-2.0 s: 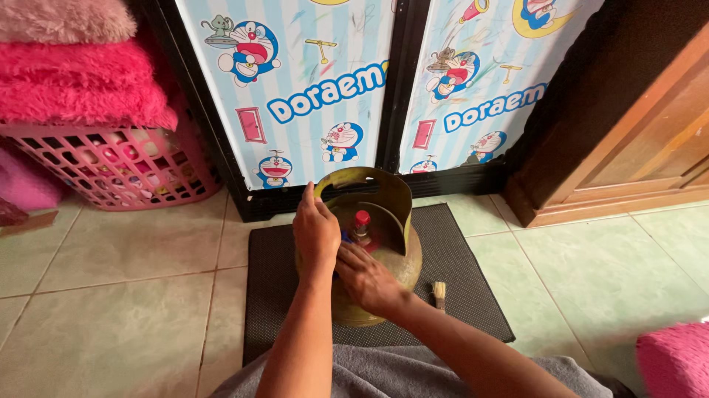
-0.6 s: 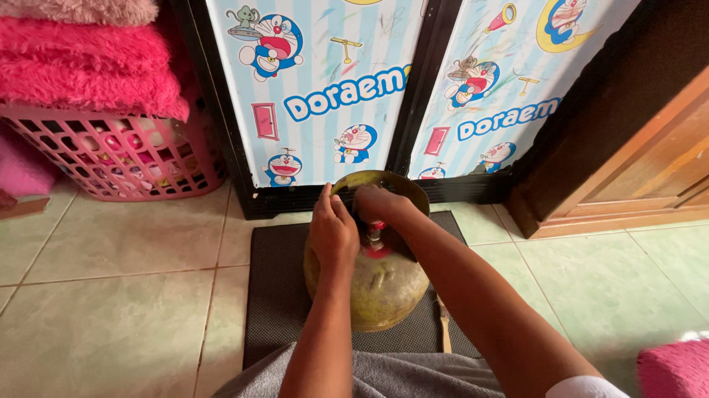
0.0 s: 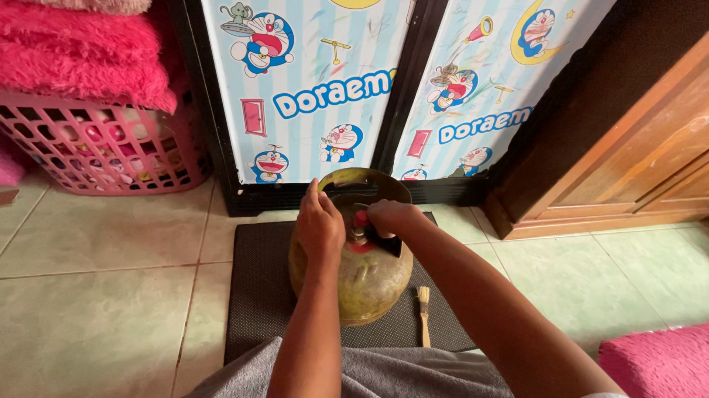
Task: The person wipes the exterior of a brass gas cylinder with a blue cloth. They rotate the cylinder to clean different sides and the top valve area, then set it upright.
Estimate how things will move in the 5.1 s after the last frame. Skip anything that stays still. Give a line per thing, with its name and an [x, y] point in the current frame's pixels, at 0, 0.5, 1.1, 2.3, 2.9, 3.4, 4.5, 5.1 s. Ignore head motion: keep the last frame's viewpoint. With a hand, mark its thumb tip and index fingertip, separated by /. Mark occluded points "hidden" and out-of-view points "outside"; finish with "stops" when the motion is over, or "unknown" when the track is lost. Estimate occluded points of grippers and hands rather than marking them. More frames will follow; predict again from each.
brass-green gas cylinder: [352, 252] [356, 252] [361, 246] [368, 241] stops
blue cloth: [383, 235] [383, 245] [405, 237] [407, 247] [409, 240] [401, 284] [422, 250] [413, 247]
left hand: [320, 192]/[313, 179] [327, 193]/[318, 179] [392, 247]/[361, 213] stops
right hand: [381, 231]/[378, 223] [379, 276]/[377, 250] [412, 248]/[412, 228] [412, 265]/[410, 246] [410, 259]/[408, 242] [403, 276]/[389, 277] [421, 267]/[419, 250] [408, 270]/[411, 249]

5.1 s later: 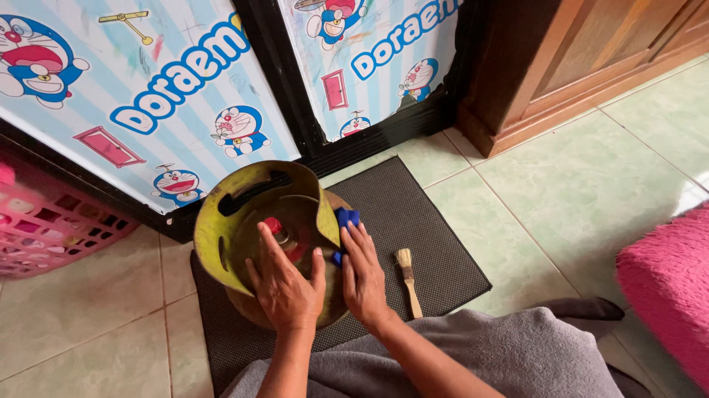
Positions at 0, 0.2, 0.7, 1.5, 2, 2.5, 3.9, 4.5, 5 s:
brass-green gas cylinder: [281, 249] [283, 248] [284, 249] [278, 249] [280, 250] [280, 251] [272, 264] [282, 250] [276, 254]
blue cloth: [346, 228] [333, 198] [337, 200] [345, 223] [347, 209] [345, 205] [321, 250] [287, 270] [242, 234]
left hand: [316, 248]/[257, 224] [316, 248]/[257, 223] [316, 249]/[259, 223] [316, 247]/[258, 223] [316, 247]/[259, 222] [315, 248]/[258, 222] [291, 269]/[251, 238] [258, 278]/[221, 267] [251, 285]/[217, 270]
right hand: [348, 257]/[344, 231] [343, 214]/[337, 196] [345, 207]/[341, 191] [348, 252]/[344, 223] [354, 225]/[350, 203] [354, 212]/[351, 192] [323, 294]/[313, 261] [298, 307]/[275, 281] [268, 276]/[246, 254]

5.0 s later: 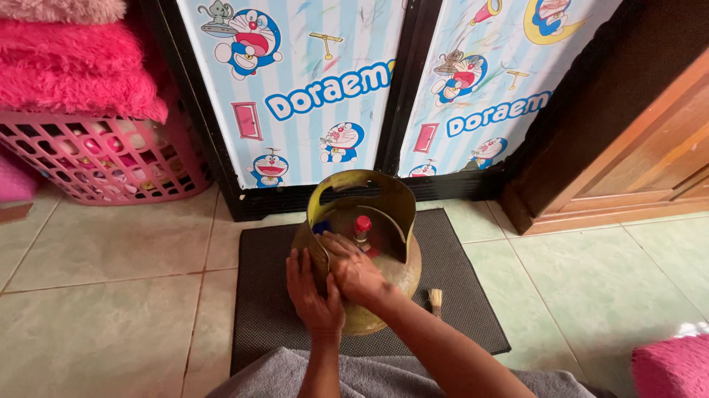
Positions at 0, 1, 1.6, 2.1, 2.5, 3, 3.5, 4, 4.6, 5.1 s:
blue cloth: [322, 230] [354, 249] [330, 227] [341, 221] [380, 227] [352, 261] [386, 262] [377, 291] [388, 269] [387, 258]
left hand: [330, 273]/[303, 251] [334, 275]/[302, 253] [330, 276]/[301, 254] [330, 277]/[300, 253] [330, 277]/[300, 254] [328, 276]/[297, 253] [340, 295]/[307, 265] [340, 331]/[323, 285] [347, 341]/[331, 292] [352, 346]/[329, 301]
right hand: [332, 273]/[319, 248] [342, 267]/[329, 257] [344, 221]/[326, 224] [346, 219]/[361, 221] [408, 245]/[401, 240] [368, 279]/[360, 267] [393, 290]/[387, 273] [391, 312]/[383, 296] [399, 289]/[394, 275] [397, 275]/[393, 253]

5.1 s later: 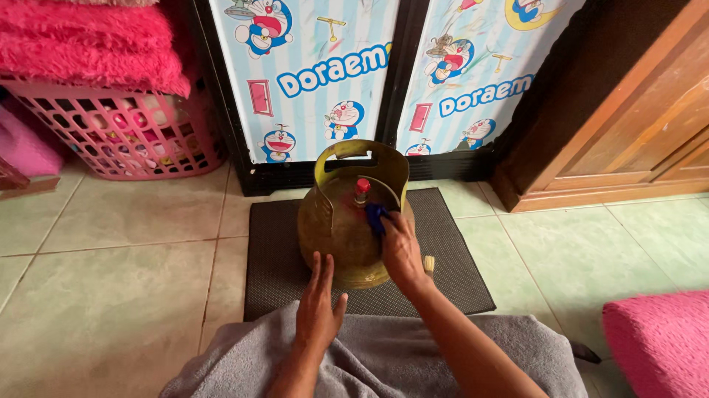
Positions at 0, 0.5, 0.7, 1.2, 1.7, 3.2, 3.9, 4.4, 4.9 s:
blue cloth: [377, 219] [349, 228] [347, 230] [362, 214] [352, 225] [306, 243] [288, 223] [291, 245] [352, 240]
left hand: [345, 295]/[325, 255] [349, 293]/[319, 256] [349, 296]/[319, 257] [351, 299]/[318, 255] [351, 299]/[316, 256] [283, 264]/[280, 259] [260, 264]/[260, 260] [264, 263]/[262, 255] [291, 257]/[282, 248]
right hand: [385, 234]/[382, 215] [354, 250]/[346, 232] [359, 241]/[347, 227] [367, 230]/[360, 213] [344, 249]/[345, 226] [314, 278]/[297, 263] [284, 255]/[282, 237] [298, 285]/[280, 262] [355, 265]/[348, 251]

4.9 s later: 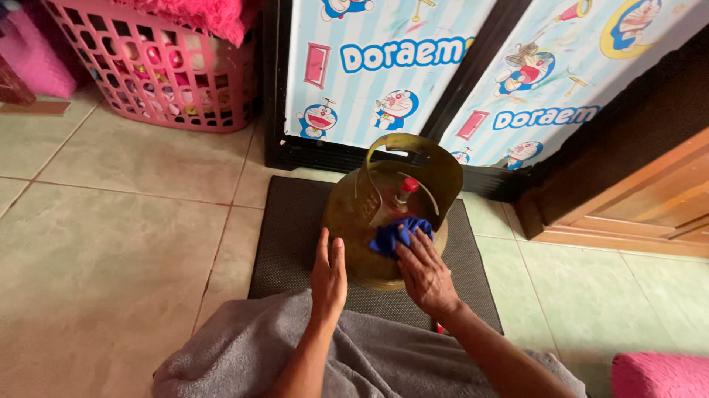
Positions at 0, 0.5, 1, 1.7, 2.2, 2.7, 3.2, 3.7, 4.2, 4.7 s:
brass-green gas cylinder: [389, 216] [389, 216] [399, 214] [401, 208] [405, 210] [417, 209] [426, 208] [427, 205] [419, 209] [426, 211]
blue cloth: [400, 237] [424, 237] [443, 254] [458, 213] [439, 260] [434, 252] [429, 259] [423, 272] [444, 227] [438, 241]
left hand: [338, 241]/[324, 229] [420, 266]/[415, 232] [434, 228]/[430, 196] [435, 229]/[432, 201] [434, 228]/[432, 201] [449, 230]/[444, 197] [474, 195]/[468, 183] [451, 186]/[451, 181] [470, 198]/[459, 176] [468, 200]/[462, 181]
right hand: [398, 263]/[394, 246] [415, 261]/[419, 239] [426, 270]/[434, 253] [461, 224]/[448, 215] [438, 260]/[424, 254] [440, 248]/[422, 248] [441, 248]/[419, 250] [431, 270]/[414, 268] [440, 243]/[437, 231] [439, 240]/[423, 235]

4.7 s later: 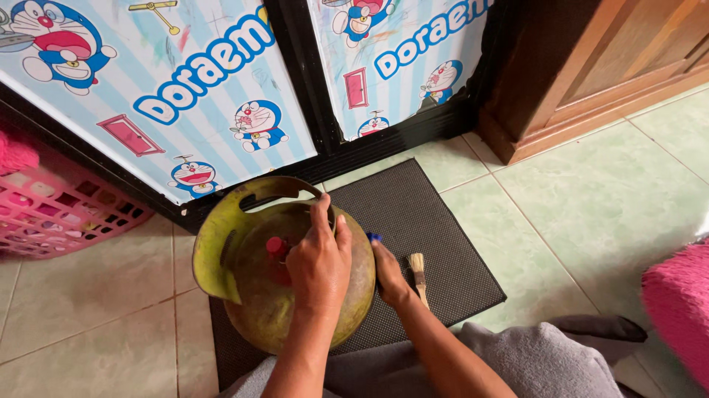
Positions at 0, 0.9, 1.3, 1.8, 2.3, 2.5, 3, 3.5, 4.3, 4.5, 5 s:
brass-green gas cylinder: [286, 268] [278, 271] [271, 274] [265, 302] [256, 315] [241, 326] [212, 337] [295, 262] [342, 269] [355, 264] [371, 259]
blue cloth: [374, 240] [330, 195] [359, 225] [363, 252] [317, 156] [276, 151] [128, 298] [200, 239] [335, 252] [339, 227] [367, 234]
left hand: [340, 217]/[324, 198] [338, 215]/[325, 197] [336, 212]/[323, 198] [336, 216]/[322, 199] [218, 283]/[198, 256] [205, 291]/[198, 261] [137, 280]/[140, 261] [194, 256]/[199, 243] [333, 256]/[321, 230] [327, 244]/[330, 233] [373, 254]/[364, 219]
right hand: [373, 240]/[357, 240] [338, 214]/[329, 210] [349, 249]/[347, 230] [361, 272]/[356, 257] [317, 171]/[313, 158] [282, 165]/[271, 160] [107, 319]/[29, 281] [317, 184]/[315, 181] [363, 188]/[369, 199] [379, 178]/[371, 195] [417, 187]/[415, 194]

